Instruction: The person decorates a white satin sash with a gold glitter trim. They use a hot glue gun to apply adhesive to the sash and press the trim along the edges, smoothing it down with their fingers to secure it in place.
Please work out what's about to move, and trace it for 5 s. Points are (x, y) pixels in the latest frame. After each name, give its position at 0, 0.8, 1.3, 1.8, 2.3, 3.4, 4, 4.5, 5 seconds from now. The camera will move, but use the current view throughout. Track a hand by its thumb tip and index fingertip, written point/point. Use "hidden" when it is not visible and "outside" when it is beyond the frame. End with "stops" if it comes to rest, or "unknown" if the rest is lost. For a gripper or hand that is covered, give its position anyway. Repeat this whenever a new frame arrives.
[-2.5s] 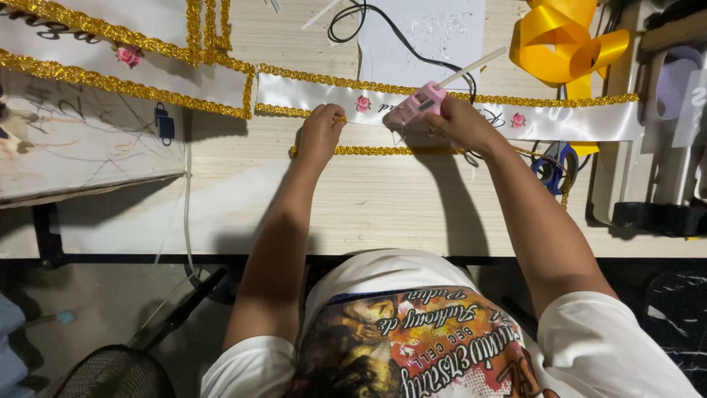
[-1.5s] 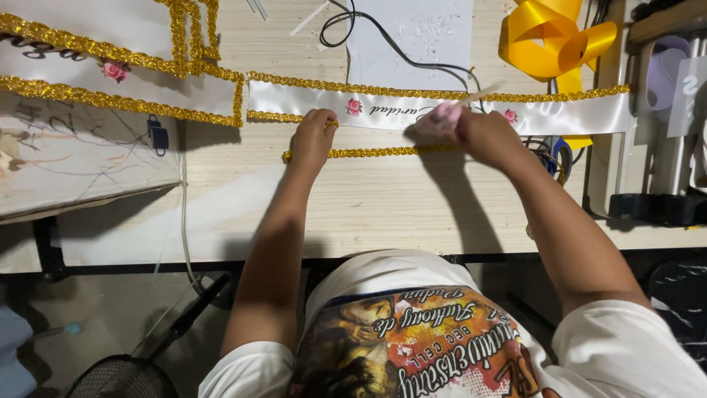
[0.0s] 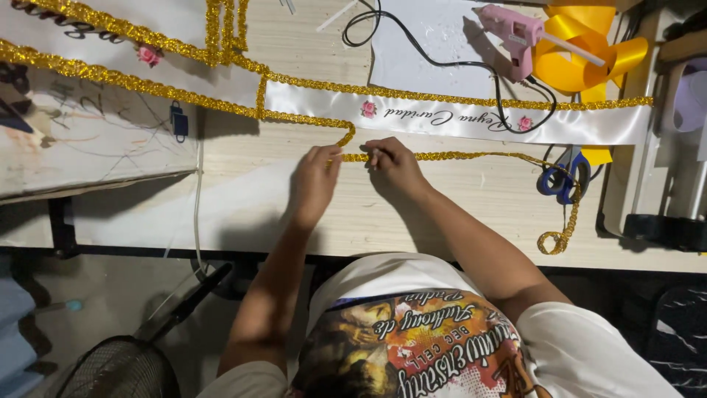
gold glitter trim strip: (365, 157) (389, 176) (385, 188) (388, 175) (393, 164) (427, 150) (432, 145) (438, 148) (437, 142)
left hand: (340, 159)/(338, 151) (351, 148)/(352, 137) (347, 148)/(354, 131) stops
right hand: (377, 151)/(367, 146) (376, 153)/(374, 154) (376, 160)/(382, 156) (376, 156)/(384, 153) (394, 153)/(391, 146) (427, 150)/(430, 153) (433, 144)/(436, 142) (447, 144)/(439, 148) (443, 140)/(442, 146)

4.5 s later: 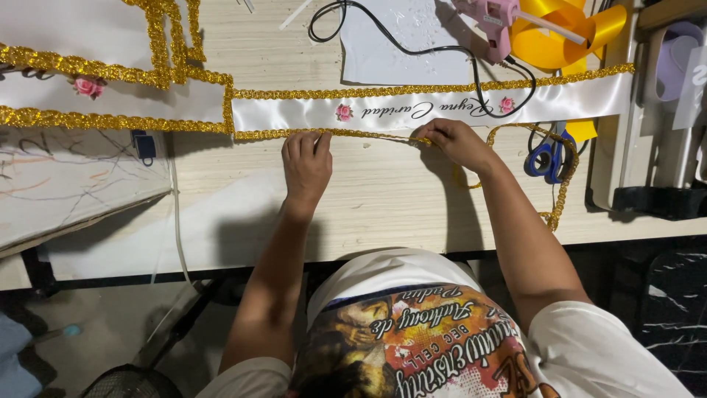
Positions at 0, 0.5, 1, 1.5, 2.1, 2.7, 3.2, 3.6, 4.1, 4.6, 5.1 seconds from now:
gold glitter trim strip: (418, 139) (416, 133) (414, 129) (411, 127) stops
left hand: (323, 147)/(327, 133) (321, 145)/(326, 133) (322, 144)/(325, 133) (348, 156)/(341, 128) (349, 156)/(342, 129) (349, 156)/(343, 129) (348, 156)/(342, 131) (347, 154)/(341, 129) (343, 154)/(338, 130) stops
right hand: (426, 134)/(419, 139) (422, 130)/(423, 135) (417, 127)/(427, 130) (416, 128)/(425, 128) (414, 139)/(410, 131) (406, 151)/(395, 129) (403, 153)/(387, 128) (435, 127)/(426, 124) (349, 156)/(345, 133) (377, 159)/(372, 140) (390, 154)/(388, 134)

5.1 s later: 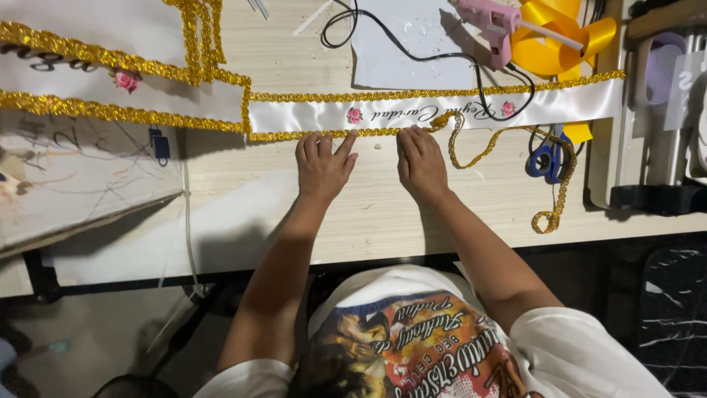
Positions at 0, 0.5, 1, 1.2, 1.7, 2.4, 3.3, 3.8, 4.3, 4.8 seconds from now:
gold glitter trim strip: (422, 129) (420, 130) (419, 132) (419, 132) (423, 131) (425, 129) (423, 132) (396, 133) (392, 134) (406, 134)
white satin sash lettered Reyna Caridad: (434, 112) (434, 112) (434, 112) (434, 112) (434, 112) (434, 112) (424, 112) (392, 112) (384, 108) (384, 108)
left hand: (355, 153)/(354, 130) (353, 154)/(354, 130) (353, 154)/(353, 131) (352, 154)/(352, 132) (350, 153)/(351, 132) (348, 153)/(351, 128) (327, 146)/(339, 128) (275, 130)/(271, 118) (350, 145)/(348, 147) (376, 131)/(379, 126)
right hand: (404, 152)/(403, 132) (413, 148)/(414, 129) (422, 145)/(425, 130) (426, 147)/(431, 128) (360, 158)/(357, 135) (397, 150)/(394, 134) (442, 135)/(443, 127) (416, 134)/(421, 131) (408, 129)/(411, 125) (446, 144)/(445, 140)

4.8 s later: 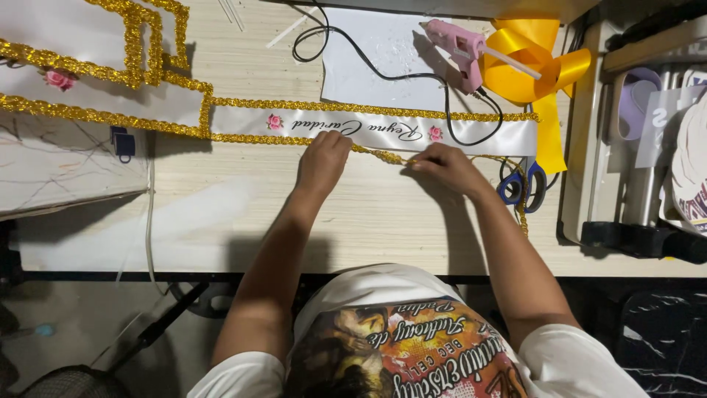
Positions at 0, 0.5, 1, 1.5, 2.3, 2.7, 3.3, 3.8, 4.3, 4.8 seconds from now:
gold glitter trim strip: (376, 154) (375, 148) (382, 150) (378, 168) (354, 162) (334, 170) (357, 184) (311, 201) (326, 207) (332, 208)
left hand: (346, 148)/(348, 143) (339, 142)/(337, 134) (374, 150)/(384, 167) (376, 172)/(372, 166) (365, 202)/(350, 177) (319, 162)/(322, 153) (351, 172)/(353, 163) (318, 140)/(308, 129) (316, 142)/(312, 136) (325, 153)/(321, 147)
right hand: (415, 167)/(415, 162) (465, 162)/(467, 155) (428, 173)/(424, 165) (392, 222)/(380, 209) (350, 169)/(351, 152) (377, 178)/(379, 167) (369, 203)/(372, 197) (321, 240)/(317, 229) (358, 186)/(363, 182) (452, 57)/(463, 55)

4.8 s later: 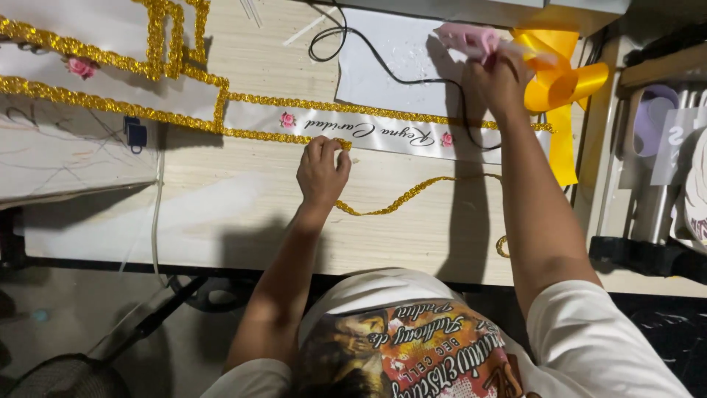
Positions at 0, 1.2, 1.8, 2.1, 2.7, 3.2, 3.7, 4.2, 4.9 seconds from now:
pink hot glue gun: (473, 42) (380, 118) (379, 119) (390, 120) (416, 122) (437, 126) (441, 136) (522, 71) (490, 41)
right hand: (472, 62)/(484, 61) (387, 130)/(388, 125) (384, 132)/(391, 130) (396, 132)/(402, 130) (423, 136)/(427, 129) (440, 141)/(446, 138) (445, 149)/(457, 144) (525, 87)/(523, 87) (503, 102)/(517, 84)

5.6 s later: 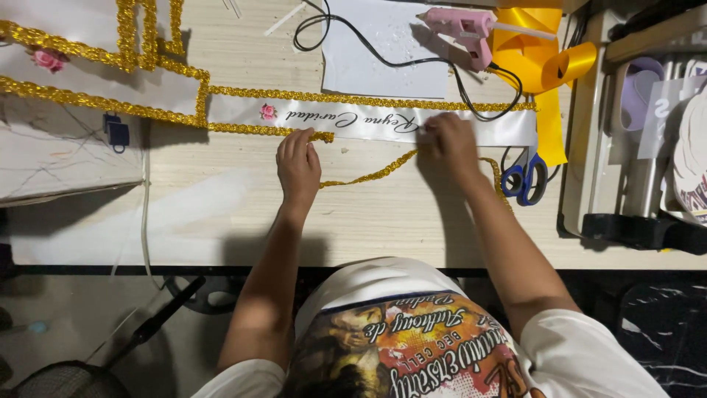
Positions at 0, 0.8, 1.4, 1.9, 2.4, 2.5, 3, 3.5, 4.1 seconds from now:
gold glitter trim strip: (331, 185) (329, 180) (309, 171) (334, 171) (374, 148) (378, 148) (388, 141) stops
left hand: (311, 144)/(310, 130) (307, 146)/(308, 126) (290, 129)/(295, 107) (318, 145)/(322, 129) (319, 148)/(322, 128) (322, 150)/(329, 129) (325, 153)/(333, 130) (325, 153)/(333, 129) (317, 152)/(337, 130)
right hand: (438, 134)/(436, 121) (395, 140)/(395, 126) (318, 141)/(313, 152) (340, 147)/(340, 156) (382, 153)/(385, 158) (391, 151)/(393, 156) (412, 143)/(418, 148) (409, 139)/(420, 146) (407, 138)/(419, 140)

